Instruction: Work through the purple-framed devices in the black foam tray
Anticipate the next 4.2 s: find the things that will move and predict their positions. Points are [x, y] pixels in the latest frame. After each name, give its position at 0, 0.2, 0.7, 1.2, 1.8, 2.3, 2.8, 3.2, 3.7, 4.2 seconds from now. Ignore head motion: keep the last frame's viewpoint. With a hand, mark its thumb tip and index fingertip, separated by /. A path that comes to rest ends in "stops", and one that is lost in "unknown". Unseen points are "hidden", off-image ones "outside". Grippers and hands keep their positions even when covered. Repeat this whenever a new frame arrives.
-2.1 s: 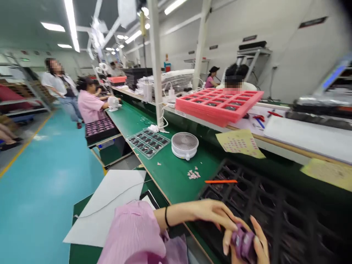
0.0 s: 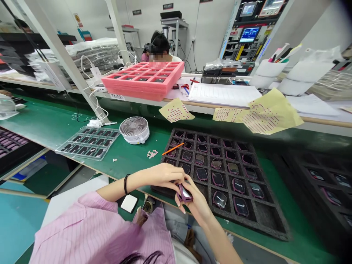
purple-framed watch device: [181, 192] [181, 188] [185, 186] [190, 174] [204, 171] [209, 173] [213, 173] [212, 171] [202, 180] [197, 194]
purple-framed watch device: [185, 193] [184, 190] [190, 185] [192, 175] [207, 171] [212, 172] [217, 172] [215, 170] [203, 180] [201, 194]
purple-framed watch device: [188, 194] [187, 190] [194, 185] [195, 176] [210, 171] [215, 171] [220, 171] [218, 169] [205, 180] [206, 194]
left hand: [181, 194]/[180, 186] [179, 186]/[176, 179] [155, 152]/[155, 151] [175, 150]/[176, 149] [200, 167]/[202, 164] [204, 171]/[205, 167] [207, 173]/[211, 169] [206, 179]/[211, 168] [195, 182]/[210, 168] [208, 205]/[211, 184]
right hand: [182, 181]/[179, 174] [183, 178]/[178, 172] [192, 174]/[187, 167] [197, 167]/[198, 159] [207, 173]/[214, 164] [210, 175]/[218, 165] [215, 175]/[221, 166] [214, 171]/[219, 162] [197, 177]/[210, 161] [203, 191]/[196, 176]

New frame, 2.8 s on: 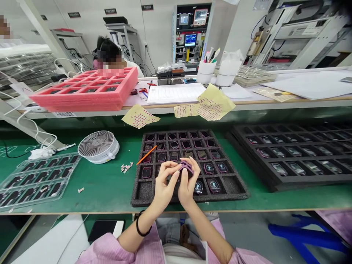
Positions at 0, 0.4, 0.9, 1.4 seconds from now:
purple-framed watch device: [184, 169] [183, 168] [178, 178] [175, 194]
purple-framed watch device: [186, 167] [185, 166] [180, 178] [179, 193]
purple-framed watch device: [188, 166] [187, 164] [181, 177] [183, 191]
left hand: [178, 172]/[181, 167] [179, 178]/[181, 165] [173, 183]/[182, 165] [187, 202]/[184, 181]
right hand: [185, 170]/[188, 161] [185, 167]/[187, 158] [174, 177]/[182, 158] [180, 190]/[172, 177]

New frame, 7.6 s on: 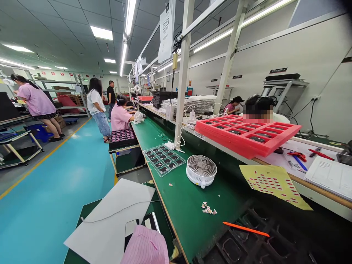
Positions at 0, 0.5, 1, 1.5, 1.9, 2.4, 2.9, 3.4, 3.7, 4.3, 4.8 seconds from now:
orange plastic pry stick: [246, 229] [246, 229] [246, 229] [246, 229] [246, 229] [246, 229] [246, 229] [254, 222] [260, 229] outside outside
purple-framed watch device: hidden hidden outside outside outside [227, 257] [217, 253] [224, 262] stops
purple-framed watch device: hidden hidden [235, 241] [235, 241] [235, 241] [235, 241] [235, 241] [234, 239] outside outside outside

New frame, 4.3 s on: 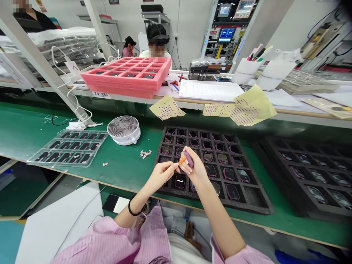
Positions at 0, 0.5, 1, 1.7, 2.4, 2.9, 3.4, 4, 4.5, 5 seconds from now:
orange plastic pry stick: [180, 162] [179, 164] [167, 156] [144, 152] [151, 154] [181, 165] [182, 167] [179, 162] [155, 153] [146, 156]
purple-framed watch device: [189, 158] [187, 161] [181, 160] [173, 154] [165, 162] stops
purple-framed watch device: [179, 165] [179, 165] [179, 165] [179, 165] [181, 164] [189, 162] [188, 162] [185, 163] [190, 155] [181, 164]
left hand: [179, 164]/[179, 173] [178, 165]/[178, 175] [170, 158]/[171, 169] [146, 154]/[144, 162] [152, 157]/[151, 156] [179, 167]/[179, 175] [180, 167]/[182, 176] [177, 164]/[177, 174] [161, 155]/[158, 163] [147, 157]/[146, 162]
right hand: [185, 148]/[185, 154] [183, 150]/[186, 156] [177, 151]/[179, 158] [171, 147]/[173, 148] [176, 165]/[179, 165] [186, 153]/[186, 156] [185, 152]/[187, 157] [182, 154]/[184, 160] [186, 152]/[186, 151] [191, 160]/[192, 159]

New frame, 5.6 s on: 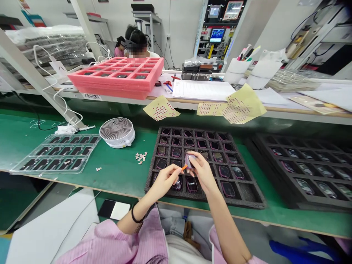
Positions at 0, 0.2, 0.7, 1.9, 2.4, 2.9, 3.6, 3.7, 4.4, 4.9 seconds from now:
orange plastic pry stick: [182, 169] [187, 169] [187, 169] [147, 154] [148, 150] [192, 167] [193, 168] [192, 169] [193, 169] [184, 163]
purple-framed watch device: hidden hidden hidden hidden [207, 163] [199, 165] [200, 166] [199, 166] [198, 167] [192, 168]
left hand: [181, 169]/[182, 175] [186, 169]/[186, 177] [187, 169]/[187, 177] [151, 154]/[150, 161] [151, 152]/[152, 147] [193, 168]/[190, 178] [191, 170]/[189, 180] [191, 170]/[189, 180] [194, 170]/[191, 181] [191, 164]/[184, 170]
right hand: [189, 158]/[188, 156] [191, 155]/[191, 159] [189, 156]/[190, 162] [197, 162]/[196, 161] [202, 162]/[206, 161] [196, 157]/[196, 160] [198, 157]/[198, 163] [197, 157]/[198, 162] [196, 158]/[195, 161] [197, 160]/[196, 159]

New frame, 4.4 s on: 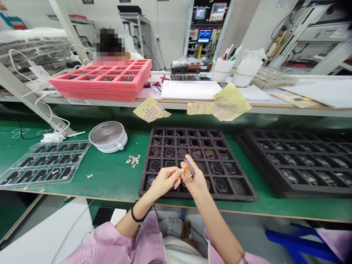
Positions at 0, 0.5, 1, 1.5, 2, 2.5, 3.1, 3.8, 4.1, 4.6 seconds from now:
orange plastic pry stick: [184, 169] [175, 164] [132, 162] [169, 165] [197, 173] [195, 173] [166, 165] [137, 156] [178, 168] [200, 173]
purple-framed watch device: [189, 166] [184, 168] [200, 166] stops
purple-framed watch device: [216, 169] [216, 169] [217, 166] [217, 164] [203, 167] [201, 171] [212, 162] [215, 168] [215, 168] hidden
purple-framed watch device: [230, 169] [230, 169] [230, 169] [230, 169] [230, 169] [230, 169] [230, 169] [231, 168] [224, 164] [206, 167]
left hand: [184, 170]/[183, 181] [182, 164]/[176, 171] [137, 162]/[134, 165] [170, 167]/[172, 166] [194, 174]/[193, 185] [196, 173]/[193, 185] [172, 163]/[168, 172] [140, 158]/[140, 160] [177, 169]/[179, 176] [199, 174]/[200, 186]
right hand: [186, 158]/[186, 161] [188, 160]/[187, 159] [208, 160]/[208, 160] [209, 159]/[212, 161] [201, 158]/[199, 163] [197, 160]/[196, 166] [212, 156]/[211, 156] [226, 162]/[232, 168] [226, 161]/[225, 157] [205, 161]/[204, 159]

